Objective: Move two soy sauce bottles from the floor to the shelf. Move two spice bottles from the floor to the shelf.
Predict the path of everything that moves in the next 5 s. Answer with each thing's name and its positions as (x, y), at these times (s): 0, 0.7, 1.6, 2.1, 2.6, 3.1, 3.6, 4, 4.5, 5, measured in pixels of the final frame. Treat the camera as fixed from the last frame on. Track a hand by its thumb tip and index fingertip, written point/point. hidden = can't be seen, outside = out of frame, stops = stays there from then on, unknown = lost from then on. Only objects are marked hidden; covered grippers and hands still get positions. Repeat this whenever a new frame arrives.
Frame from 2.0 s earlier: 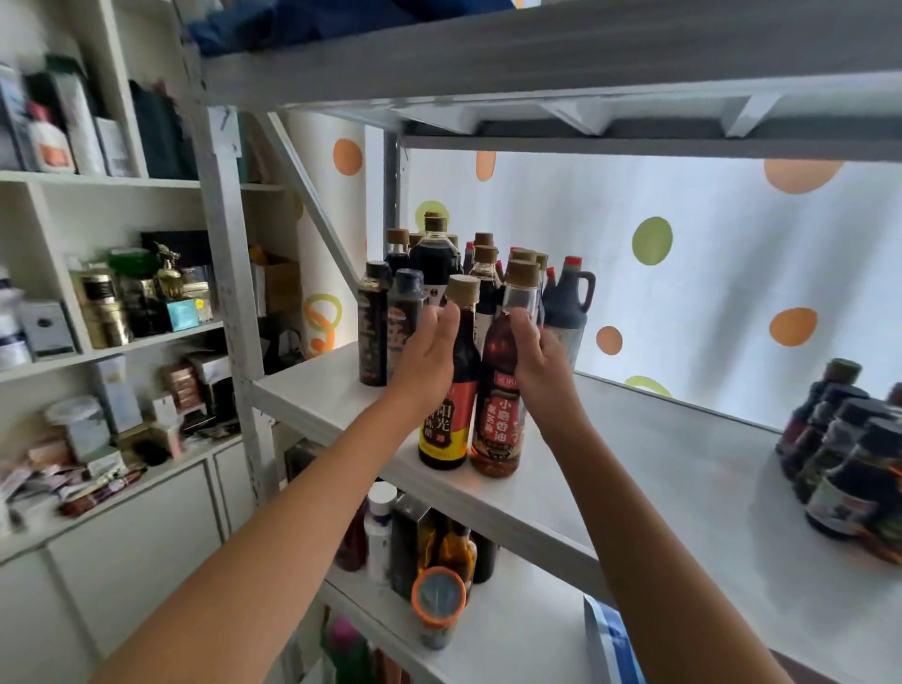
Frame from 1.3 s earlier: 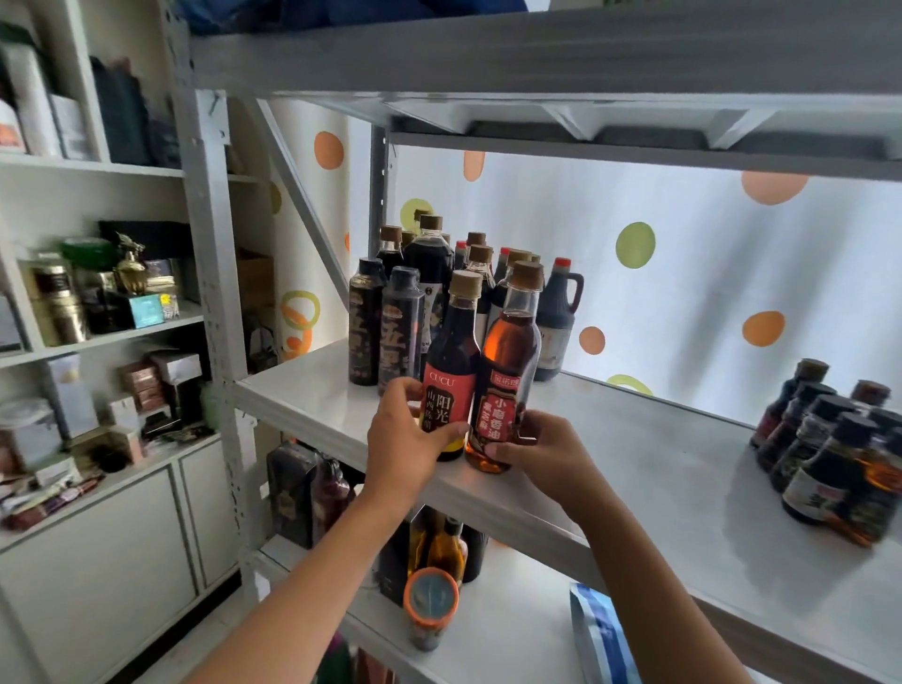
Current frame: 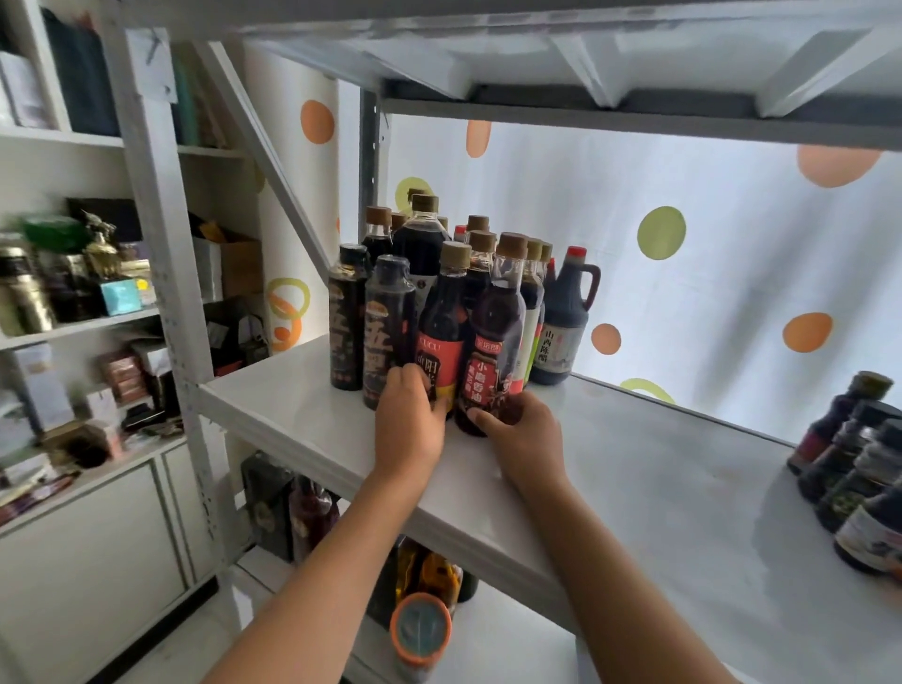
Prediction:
amber sesame oil bottle with red label: (492, 343) (494, 323) stops
left hand: (445, 394)/(430, 387) (353, 660)/(346, 572) outside outside outside outside outside outside outside outside
right hand: (471, 409)/(490, 398) (430, 611)/(446, 536) outside outside outside outside outside outside outside outside

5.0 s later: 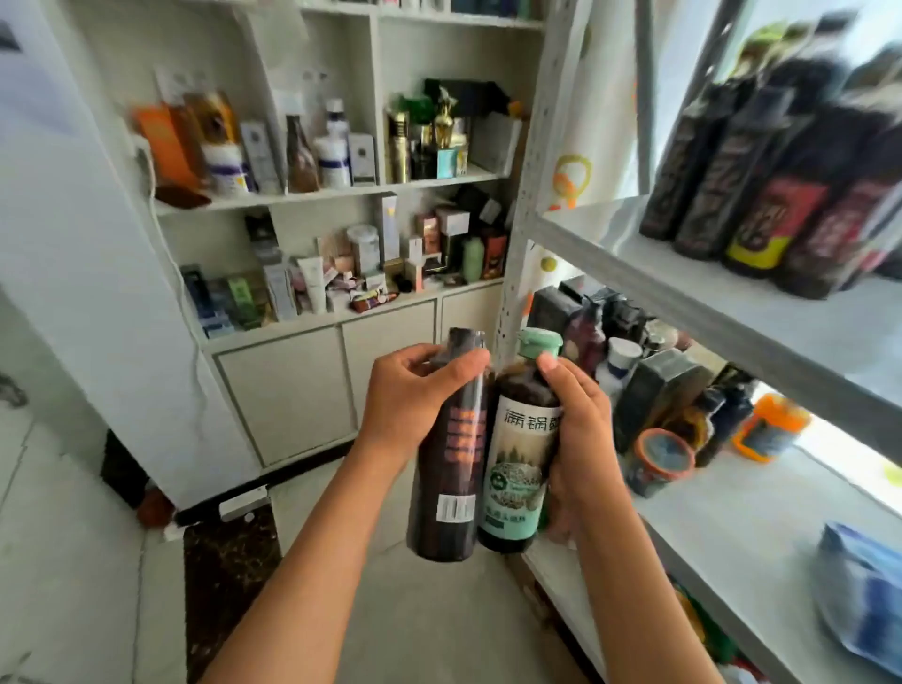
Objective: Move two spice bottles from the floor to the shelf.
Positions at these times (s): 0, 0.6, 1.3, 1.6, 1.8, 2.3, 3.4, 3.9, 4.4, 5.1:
dark soy sauce bottle with gray cap: (451, 451) (787, 342) outside outside outside outside outside outside outside outside
soy sauce bottle with green cap and label: (520, 446) (901, 375) outside outside outside outside outside outside outside outside
left hand: (495, 362)/(473, 366) (899, 172)/(854, 216) outside outside outside outside outside/(874, 249) outside/(873, 254) outside/(871, 261) outside
right hand: (538, 359)/(520, 364) outside outside outside outside outside outside outside outside outside

